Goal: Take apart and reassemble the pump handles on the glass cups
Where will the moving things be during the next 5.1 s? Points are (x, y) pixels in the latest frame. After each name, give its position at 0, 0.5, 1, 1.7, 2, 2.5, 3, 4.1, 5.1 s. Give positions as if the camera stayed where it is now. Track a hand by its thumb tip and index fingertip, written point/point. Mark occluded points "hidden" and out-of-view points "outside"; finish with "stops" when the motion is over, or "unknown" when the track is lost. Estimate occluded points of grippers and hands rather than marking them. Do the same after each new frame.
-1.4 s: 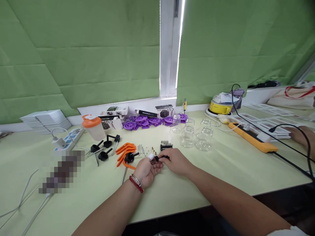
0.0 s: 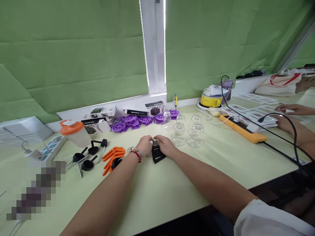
black pump head with metal tube: (116, 163) (116, 163) (116, 163) (119, 165) (120, 168) (120, 170) (116, 169) (97, 162) (124, 158)
orange lever handle: hidden hidden hidden (118, 181) hidden hidden hidden (92, 177) (116, 162)
left hand: (152, 144)/(155, 143) (149, 139)/(152, 136) (151, 142)/(154, 141) (120, 171)/(114, 172) (116, 176)/(120, 168) (114, 177)/(122, 167) (115, 175)/(122, 168) (93, 168)/(101, 164) (112, 171)/(118, 161)
right hand: (157, 139)/(153, 139) (157, 140)/(153, 140) (158, 139)/(154, 140) (142, 151)/(137, 150) (126, 155)/(124, 162) (119, 167)/(123, 167) (116, 178)/(114, 169) (128, 158)/(126, 162) (122, 165)/(124, 158)

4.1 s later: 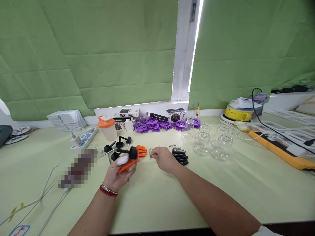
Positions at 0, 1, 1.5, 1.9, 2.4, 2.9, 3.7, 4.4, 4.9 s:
black pump head with metal tube: (132, 153) (151, 155) (161, 144) (118, 157) (116, 148) (115, 159) (112, 157) (115, 152) (116, 150)
orange lever handle: (127, 165) (140, 158) (143, 158) (137, 161) stops
left hand: (129, 157)/(133, 156) (138, 165)/(143, 157) (144, 160)/(144, 145) (116, 147)/(119, 147) (130, 150)/(129, 148) (154, 197)/(157, 170) (117, 158)/(113, 154) (114, 156)/(115, 155) (115, 155)/(116, 154)
right hand: (153, 156)/(151, 160) (149, 161)/(150, 155) (158, 150)/(158, 145) (167, 150)/(167, 146) (196, 160)/(194, 155) (185, 173)/(191, 157) unknown

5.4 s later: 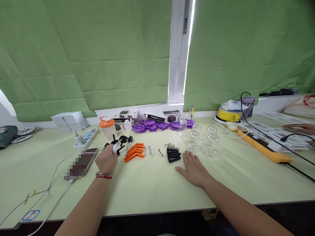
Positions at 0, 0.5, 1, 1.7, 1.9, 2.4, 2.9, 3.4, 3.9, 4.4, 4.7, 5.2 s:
black pump head with metal tube: (116, 151) (148, 166) (152, 170) (134, 159) (135, 159) (140, 162) (142, 164) stops
small brass nozzle tip: hidden hidden hidden (161, 155) (161, 152) (162, 157) (164, 161) (165, 160) hidden hidden hidden hidden
left hand: (114, 147)/(112, 147) (139, 166)/(134, 171) (152, 162)/(155, 159) (140, 157)/(140, 157) (141, 158)/(141, 158) (147, 160)/(147, 160) (148, 164)/(148, 163) stops
right hand: (176, 167)/(183, 153) (170, 172)/(167, 157) (155, 167)/(155, 167) (163, 154)/(163, 156) (161, 152)/(160, 153) (163, 157)/(163, 156) (164, 160)/(166, 160) (163, 159)/(166, 162) (164, 156)/(167, 166) (165, 153)/(166, 165) (164, 155)/(167, 165) (163, 156)/(166, 163)

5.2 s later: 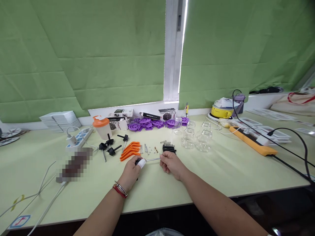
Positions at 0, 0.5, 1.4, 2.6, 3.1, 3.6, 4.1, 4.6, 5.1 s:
black pump head with metal tube: (138, 162) (139, 162) (138, 145) (151, 133) stops
black pump head with metal tube: (112, 151) (112, 151) (112, 151) (119, 143) (140, 153) (141, 157) (141, 162) stops
small brass nozzle tip: hidden hidden hidden (154, 146) (159, 150) (157, 159) (162, 155) (161, 155) hidden
left hand: (143, 164)/(145, 161) (142, 164)/(145, 161) (140, 144)/(141, 140) (124, 145)/(123, 139) (138, 148)/(143, 150) (140, 151)/(141, 159) (148, 166)/(146, 160) (146, 164)/(144, 162) (148, 165)/(145, 163)
right hand: (159, 154)/(162, 160) (159, 152)/(162, 163) (144, 155)/(146, 159) (154, 146)/(154, 148) (161, 149)/(162, 150) (157, 159)/(157, 160) (161, 152)/(163, 153) (161, 154)/(162, 154) (161, 153)/(164, 159)

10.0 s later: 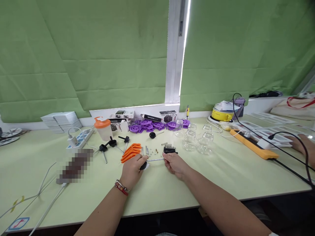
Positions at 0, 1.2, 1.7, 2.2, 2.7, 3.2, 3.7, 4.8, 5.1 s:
black pump head with metal tube: (143, 165) (142, 145) (159, 133) stops
black pump head with metal tube: (127, 139) (127, 139) (128, 137) (119, 128) (125, 151) (133, 160) (133, 162) (139, 165) (140, 166)
small brass nozzle tip: hidden hidden hidden hidden hidden (156, 152) (159, 151) (160, 161) (161, 160)
left hand: (142, 165)/(149, 158) (144, 146)/(144, 141) (130, 140)/(130, 137) (122, 130)/(118, 121) (129, 143)/(130, 150) (140, 152)/(138, 159) (140, 156)/(138, 161) (144, 158)/(143, 165) (145, 158)/(144, 166)
right hand: (162, 152)/(167, 161) (151, 150)/(151, 153) (163, 139)/(164, 139) (150, 152)/(152, 153) (155, 151)/(153, 152) (158, 151)/(159, 153) (160, 151)/(160, 151) (160, 161)/(162, 161) (161, 159)/(163, 162)

